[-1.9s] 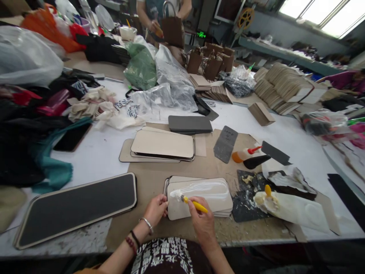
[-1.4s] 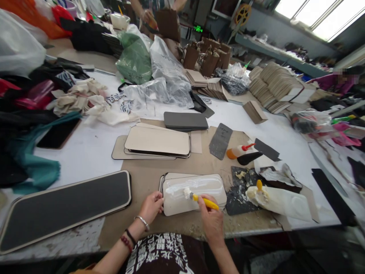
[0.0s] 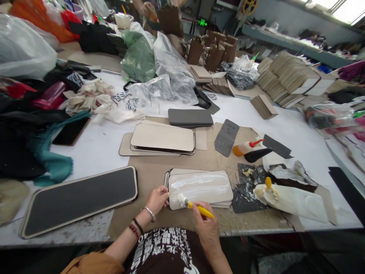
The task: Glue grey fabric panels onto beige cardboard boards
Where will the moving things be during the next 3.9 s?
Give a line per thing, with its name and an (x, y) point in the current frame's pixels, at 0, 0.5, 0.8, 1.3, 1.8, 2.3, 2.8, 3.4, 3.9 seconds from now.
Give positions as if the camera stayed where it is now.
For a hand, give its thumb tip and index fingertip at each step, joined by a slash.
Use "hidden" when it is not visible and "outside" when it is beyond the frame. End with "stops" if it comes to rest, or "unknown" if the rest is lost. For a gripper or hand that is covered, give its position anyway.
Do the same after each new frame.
yellow-handled glue brush: (196, 207) (237, 189) (242, 201) (214, 212) (193, 184) (245, 194) (233, 208) (186, 183) (222, 163)
left hand: (171, 194)/(168, 194) (173, 193)/(169, 194) (173, 193)/(169, 194) (174, 193)/(169, 194) (172, 189)/(170, 189) (171, 186)/(167, 187) (171, 187)/(167, 187) (170, 188)/(168, 189) (166, 186)/(167, 191)
right hand: (194, 207)/(191, 206) (235, 188)/(234, 188) (241, 200)/(239, 198) (214, 213)/(210, 210) (195, 183)/(192, 183) (244, 192)/(242, 192) (231, 206)/(228, 205) (188, 181)/(185, 182) (217, 160)/(215, 166)

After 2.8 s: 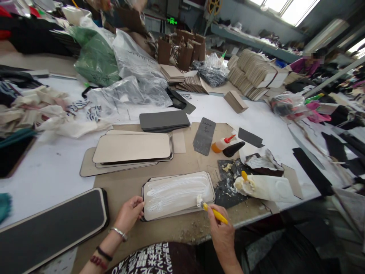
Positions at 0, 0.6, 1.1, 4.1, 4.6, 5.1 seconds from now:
yellow-handled glue brush: (212, 211) (161, 195) (197, 166) (180, 194) (216, 219) (222, 213)
grey fabric panel: (164, 119) (164, 119) (164, 119) (159, 182) (168, 213) (179, 213)
left hand: (146, 202)/(144, 203) (147, 203)/(144, 205) (142, 202)/(143, 208) (152, 182)/(152, 178) (162, 211)/(161, 203) (146, 207)/(144, 206)
right hand: (210, 210)/(208, 209) (163, 194)/(161, 194) (191, 164)/(191, 170) (167, 199)/(170, 201) (207, 216)/(208, 226) (213, 212)/(216, 215)

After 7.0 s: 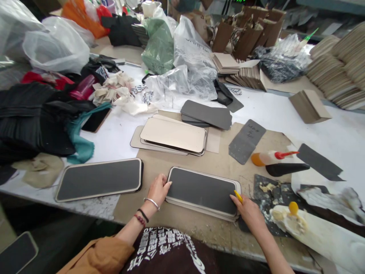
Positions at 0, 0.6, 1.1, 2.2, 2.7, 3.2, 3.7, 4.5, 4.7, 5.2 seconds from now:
yellow-handled glue brush: (239, 198) (246, 204) (245, 202) (243, 203) (243, 201) (201, 186) (154, 169) (139, 170) (139, 171) (141, 172)
beige cardboard board: (202, 191) (201, 192) (202, 190) (201, 190) (201, 190) (189, 191) (92, 183) (81, 182) (81, 183) (85, 183)
grey fabric panel: (202, 190) (201, 189) (201, 190) (200, 189) (201, 190) (191, 189) (98, 181) (86, 181) stops
left hand: (170, 183)/(168, 184) (169, 182)/(168, 183) (172, 182)/(169, 185) (171, 182)/(168, 184) (172, 181)/(167, 184) (152, 179)/(150, 182) (50, 182)/(47, 187) (45, 183)/(45, 187) (45, 184)/(45, 188) (50, 184)/(48, 189)

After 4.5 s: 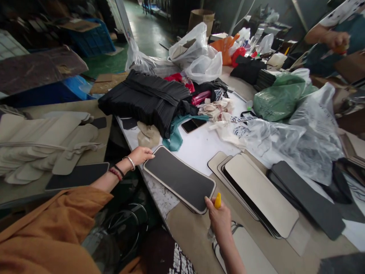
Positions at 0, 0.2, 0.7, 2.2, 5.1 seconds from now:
yellow-handled glue brush: (218, 203) (217, 204) (215, 204) outside outside
beige cardboard board: (180, 179) (179, 180) (178, 180) (189, 187) (189, 187)
grey fabric panel: (180, 178) (179, 179) (178, 179) (189, 186) (189, 186)
left hand: (156, 157)/(152, 158) (156, 158)/(152, 158) (156, 158)/(151, 159) (207, 222)/(205, 219) (224, 266)/(234, 258)
right hand: (207, 197)/(209, 206) (207, 198)/(209, 207) (206, 199)/(209, 208) outside outside

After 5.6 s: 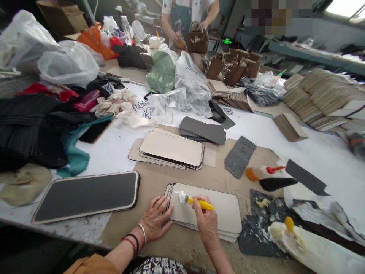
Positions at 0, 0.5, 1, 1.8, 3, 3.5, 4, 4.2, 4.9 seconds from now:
yellow-handled glue brush: (194, 201) (254, 227) (212, 202) (249, 213) (216, 224) (251, 237) (188, 235) (189, 233) (194, 231)
right hand: (196, 200)/(194, 200) (254, 225)/(252, 224) (212, 204)/(209, 199) (250, 211)/(247, 211) (216, 224)/(215, 221) (247, 237)/(243, 231) (186, 237)/(181, 232) (190, 236)/(186, 231) (199, 232)/(194, 228)

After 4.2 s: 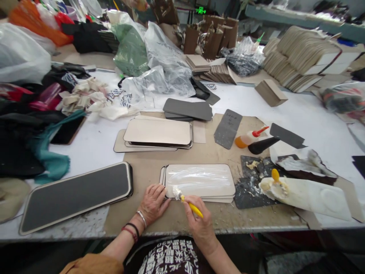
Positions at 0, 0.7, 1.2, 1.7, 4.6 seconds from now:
yellow-handled glue brush: (188, 202) (191, 200) (253, 200) (252, 183) (205, 128)
grey fabric panel: (188, 108) (188, 108) (188, 108) (188, 108) (174, 114)
left hand: (168, 199)/(168, 191) (167, 198)/(169, 191) (167, 199)/(168, 192) (169, 192)/(168, 186) (168, 160)/(163, 152)
right hand: (189, 205)/(184, 202) (196, 199)/(192, 197) (253, 199)/(250, 197) (253, 180)/(248, 179) (197, 128)/(196, 130)

